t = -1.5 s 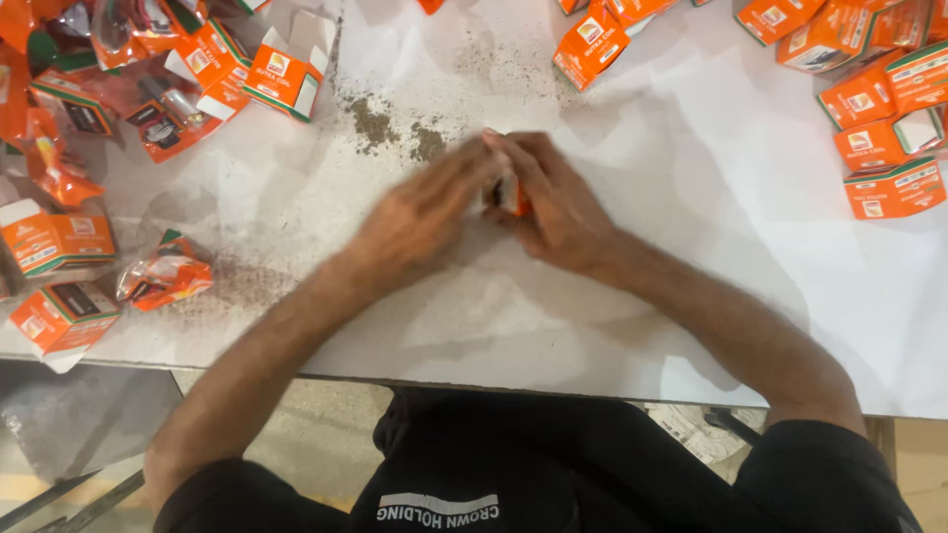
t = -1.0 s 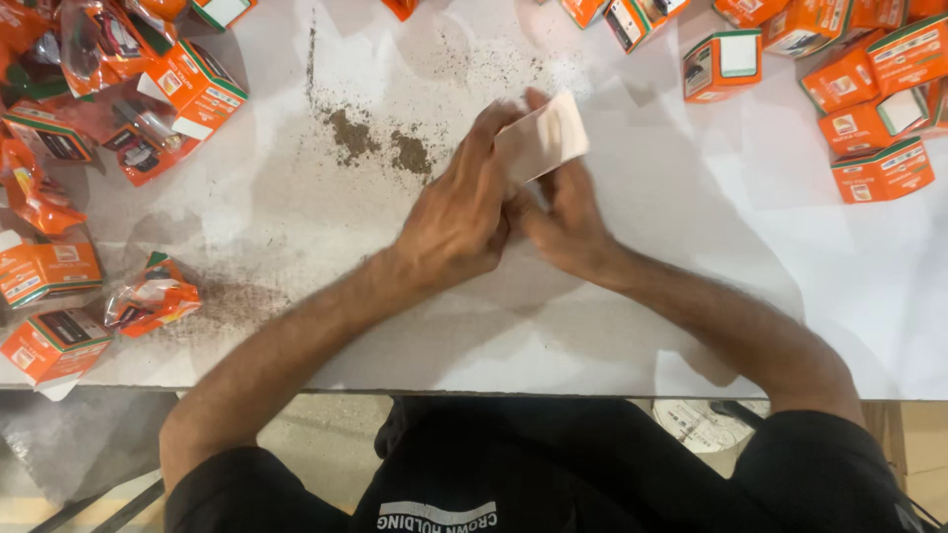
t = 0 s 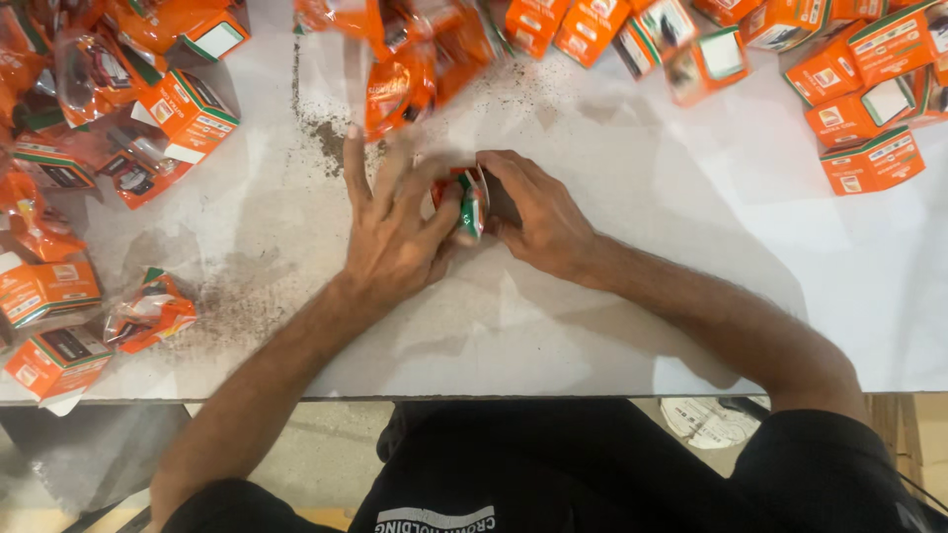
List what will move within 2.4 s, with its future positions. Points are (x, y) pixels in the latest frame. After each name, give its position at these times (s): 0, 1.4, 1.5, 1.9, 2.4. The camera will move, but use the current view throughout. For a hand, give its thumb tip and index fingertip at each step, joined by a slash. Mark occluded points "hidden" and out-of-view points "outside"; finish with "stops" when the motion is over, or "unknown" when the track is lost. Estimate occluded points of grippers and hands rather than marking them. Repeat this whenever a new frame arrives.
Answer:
small orange carton: (465, 204) (468, 193) (470, 191) (481, 157) (656, 60)
left hand: (471, 221)/(452, 194) (464, 214)/(460, 196) (465, 219)/(461, 200) (435, 219)/(441, 190) (478, 160)/(491, 104)
right hand: (485, 222)/(482, 157) (480, 221)/(493, 181) (481, 221)/(494, 180) (481, 180)/(482, 115) (634, 97)/(682, 24)

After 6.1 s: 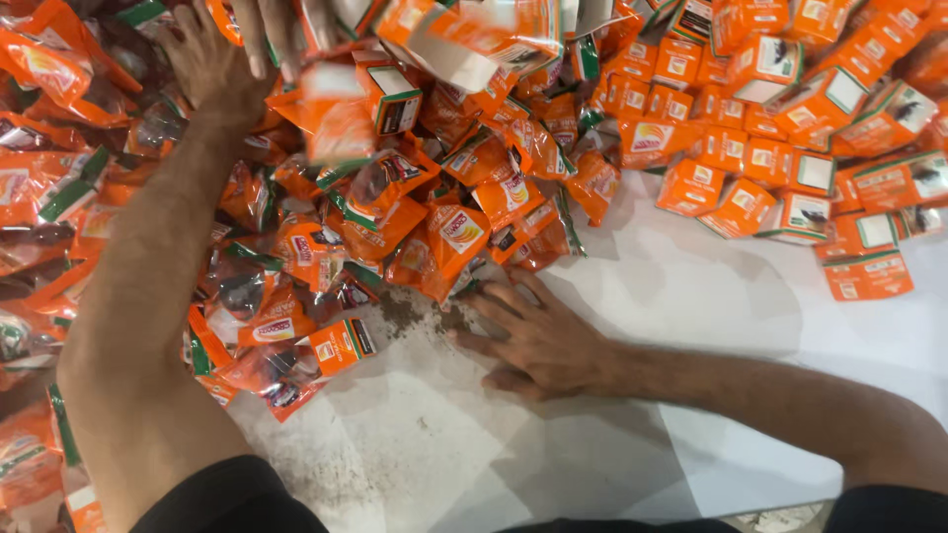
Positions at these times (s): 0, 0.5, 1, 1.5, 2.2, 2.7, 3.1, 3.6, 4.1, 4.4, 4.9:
small orange carton: (390, 95) (390, 95) (465, 129) (590, 363) (564, 366) (582, 403) (562, 402) (561, 394) (554, 394) (559, 398) (576, 412)
orange and green plastic packet: hidden hidden hidden hidden (409, 344) (551, 363) (545, 398) (542, 377) (532, 371) hidden hidden
right hand: (488, 386)/(455, 338) (489, 321)/(492, 286) (466, 134)/(485, 109) (573, 362)/(590, 309) (564, 370)/(573, 310) (558, 395)/(557, 354) (561, 403)/(558, 359) (554, 410)/(555, 355) (553, 406)/(551, 371) (551, 407)/(547, 375) (562, 395)/(585, 375)

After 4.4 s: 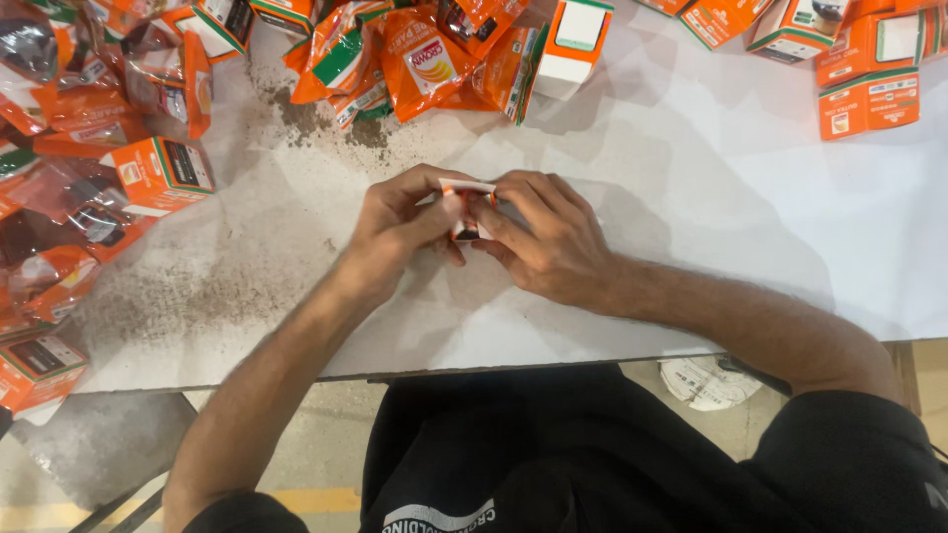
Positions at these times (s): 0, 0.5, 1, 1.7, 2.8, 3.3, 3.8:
small orange carton: (468, 212) (487, 232) (486, 226) hidden hidden hidden hidden
small orange carton: (575, 43) (575, 43) (575, 43) (637, 67) (481, 196) (482, 196) (493, 199)
orange and green plastic packet: (508, 71) (508, 71) (508, 71) (517, 62) (478, 195) (479, 195) hidden
left hand: (454, 211)/(472, 189) (490, 270)/(492, 221) (484, 267)/(474, 254) (494, 99)/(514, 48) (479, 195)/(448, 152) (459, 187)/(477, 177) (492, 238)/(491, 200)
right hand: (482, 248)/(475, 206) (497, 240)/(519, 211) (498, 245)/(512, 210) (617, 110)/(622, 37) (492, 239)/(505, 170) (493, 234)/(491, 199) (507, 226)/(527, 194)

